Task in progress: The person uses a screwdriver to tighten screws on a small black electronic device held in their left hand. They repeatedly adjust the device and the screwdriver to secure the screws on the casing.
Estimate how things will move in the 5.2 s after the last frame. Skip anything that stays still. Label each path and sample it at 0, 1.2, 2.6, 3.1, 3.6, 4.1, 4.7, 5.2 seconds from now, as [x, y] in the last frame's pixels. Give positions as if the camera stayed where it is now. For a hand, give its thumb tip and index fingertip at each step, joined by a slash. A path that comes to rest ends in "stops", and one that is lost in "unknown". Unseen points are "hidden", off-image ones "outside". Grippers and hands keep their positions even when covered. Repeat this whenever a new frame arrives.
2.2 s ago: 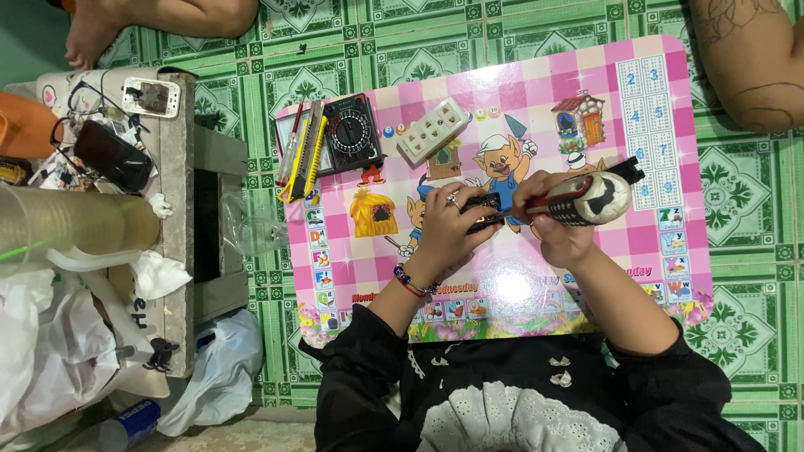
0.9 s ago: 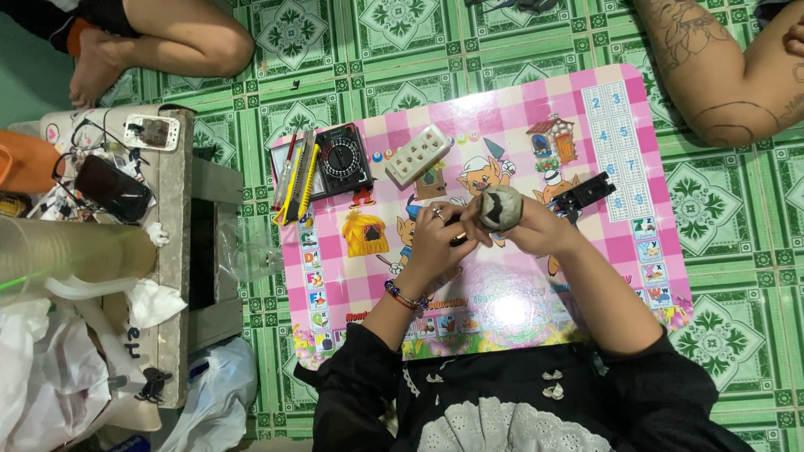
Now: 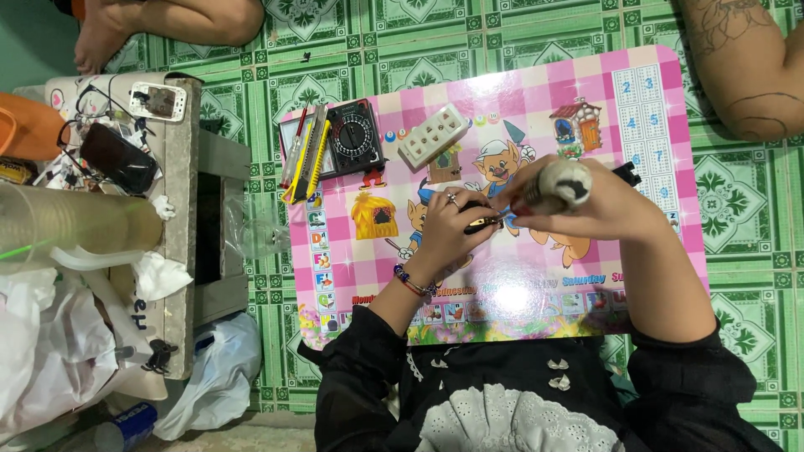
red and white handled screwdriver: [550, 192] [553, 201] [551, 213] [559, 188] [547, 203] [547, 203] [533, 220] [539, 214]
right hand: [516, 227]/[513, 200] [509, 220]/[516, 193] [533, 243]/[580, 179] [543, 208]/[582, 145] [556, 219]/[546, 166] [527, 212]/[559, 180] [492, 231]/[559, 215] [505, 236]/[587, 218]

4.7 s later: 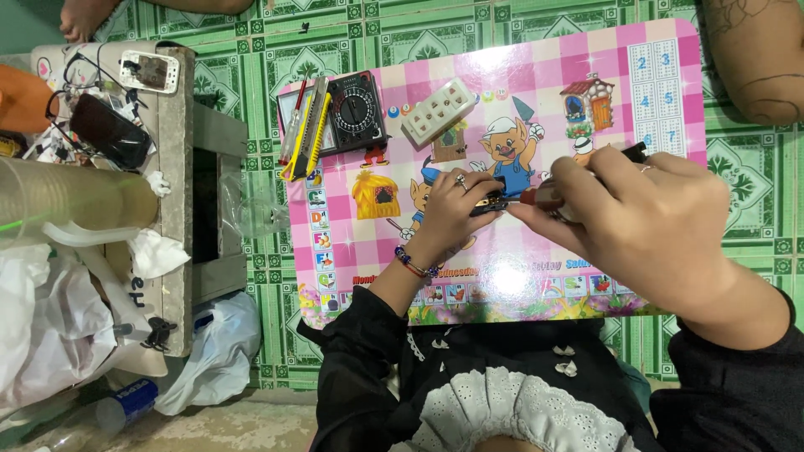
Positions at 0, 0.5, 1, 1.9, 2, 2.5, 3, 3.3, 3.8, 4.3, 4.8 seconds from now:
red and white handled screwdriver: [548, 197] [553, 190] [537, 202] [547, 202] [547, 207] [538, 218] [549, 203] [551, 191] [546, 197] [568, 174] [633, 177]
small black device with brass contacts: [490, 198] [490, 198] [490, 197] [488, 198] [488, 199] [491, 199] [491, 201] [491, 200] [489, 200] [491, 197] [517, 190]
left hand: [502, 208]/[498, 184] [503, 209]/[498, 186] [500, 209]/[498, 186] [502, 209]/[497, 186] [502, 209]/[498, 187] [503, 208]/[499, 184] [501, 210]/[500, 186] [499, 210]/[503, 186] [498, 210]/[501, 181] [498, 212]/[504, 182] [518, 213]/[529, 180]
right hand: [504, 208]/[575, 192] [517, 214]/[604, 195] [498, 224]/[566, 193] [530, 229]/[564, 174] [550, 231]/[548, 186] [543, 244]/[526, 195] [552, 221]/[539, 183] [560, 207]/[539, 172] [526, 222]/[533, 173] [546, 190]/[563, 143] [618, 205]/[643, 150]

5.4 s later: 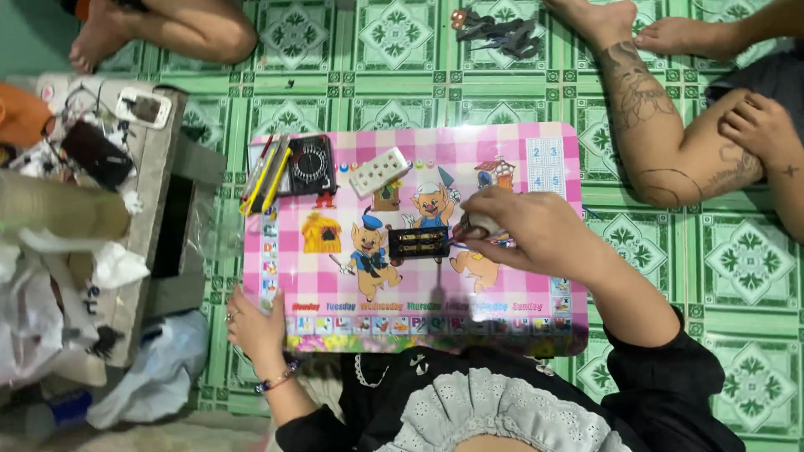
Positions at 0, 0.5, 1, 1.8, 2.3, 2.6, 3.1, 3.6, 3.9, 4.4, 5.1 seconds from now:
red and white handled screwdriver: [475, 227] [475, 225] [469, 232] [444, 232] [453, 251] [451, 268] [442, 247] [594, 275] [575, 220] [540, 222] [510, 226]
left hand: [286, 289]/[241, 287] [287, 294]/[245, 294] [288, 289]/[241, 289] [421, 256]/[423, 228] [418, 254]/[418, 230] [418, 254]/[417, 228] [419, 253]/[420, 227] [410, 246]/[415, 215] [384, 205]/[389, 191] [386, 201]/[386, 195] [391, 214]/[391, 205]
right hand: [468, 240]/[464, 207] [472, 250]/[467, 212] [466, 259]/[468, 219] [419, 247]/[417, 224] [416, 257]/[421, 236] [407, 266]/[417, 255] [403, 247]/[405, 228] [634, 282]/[623, 267] [616, 221]/[637, 223] [587, 211]/[616, 211] [552, 209]/[578, 206]

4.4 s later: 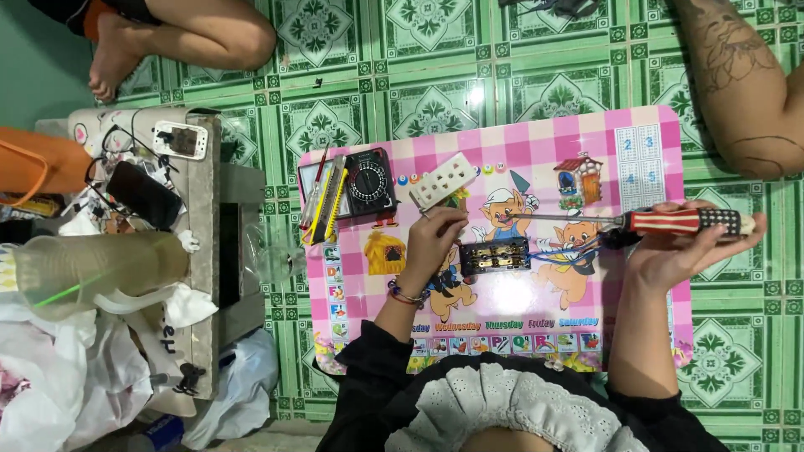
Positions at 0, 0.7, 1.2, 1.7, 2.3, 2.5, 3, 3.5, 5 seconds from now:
red and white handled screwdriver: [634, 222] [599, 230] [596, 231] [584, 225] [541, 201] [538, 203] [546, 204] [546, 204] [572, 188]
pink cartoon folding table: [498, 246] [498, 246] [498, 246] [498, 246] [498, 246] [498, 246] [498, 246] [503, 242] [518, 226]
left hand: [465, 223]/[465, 216] [475, 240]/[473, 229] [473, 240]/[475, 227] [471, 233]/[478, 221] [453, 238]/[453, 223] [451, 248]/[447, 226] [247, 209]/[263, 202] [304, 159]/[317, 161] [474, 213]/[486, 197]
right hand: [721, 224]/[756, 220] [679, 228]/[707, 218] [677, 230]/[707, 217] [645, 221]/[678, 211] [592, 199]/[606, 170] [589, 193]/[607, 170] [728, 130]/[728, 124] [683, 113]/[670, 116] [617, 199]/[609, 174]

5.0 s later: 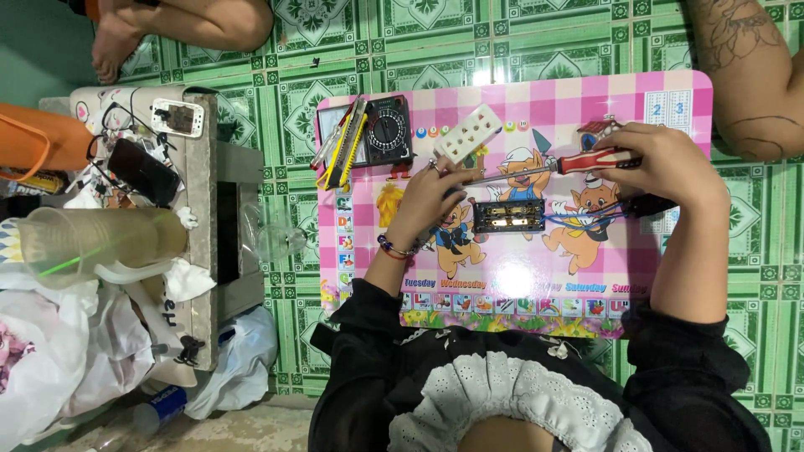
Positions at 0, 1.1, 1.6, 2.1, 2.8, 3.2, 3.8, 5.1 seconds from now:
red and white handled screwdriver: [563, 164] [690, 137] [642, 157] [598, 174] [598, 192] [595, 191] [589, 189] [580, 205]
small black device with brass contacts: [509, 216] [503, 214] [488, 215] stops
left hand: [463, 189]/[475, 173] [486, 209]/[495, 201] [455, 181]/[456, 179] [471, 199]/[474, 196] [469, 196]/[466, 192] [470, 197]/[468, 190] [469, 194]/[466, 188] [462, 191]/[466, 187]
right hand: [604, 173]/[598, 148] [753, 153]/[749, 158] [713, 166]/[727, 162] [665, 181]/[684, 178] [669, 181]/[691, 176] [660, 180]/[687, 176] [654, 179]/[689, 170] [620, 209]/[666, 187]

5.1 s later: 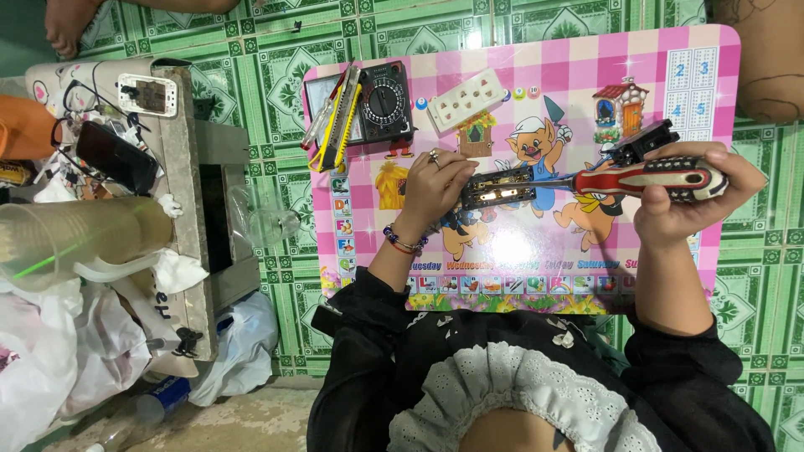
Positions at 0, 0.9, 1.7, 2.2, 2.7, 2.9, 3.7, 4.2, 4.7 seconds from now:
red and white handled screwdriver: [603, 181] [598, 175] [611, 178] [613, 178] [596, 183] [580, 183] [568, 183] stops
left hand: [471, 169]/[475, 164] [481, 180]/[479, 171] [485, 182]/[483, 175] [483, 183]/[486, 174] [482, 182]/[488, 171] [471, 170]/[476, 158] stops
right hand: [656, 187]/[709, 160] [642, 183]/[704, 155] [667, 186]/[732, 154] [671, 189]/[736, 156] [621, 200]/[684, 169] [599, 200]/[654, 170] [572, 199]/[616, 162] stops

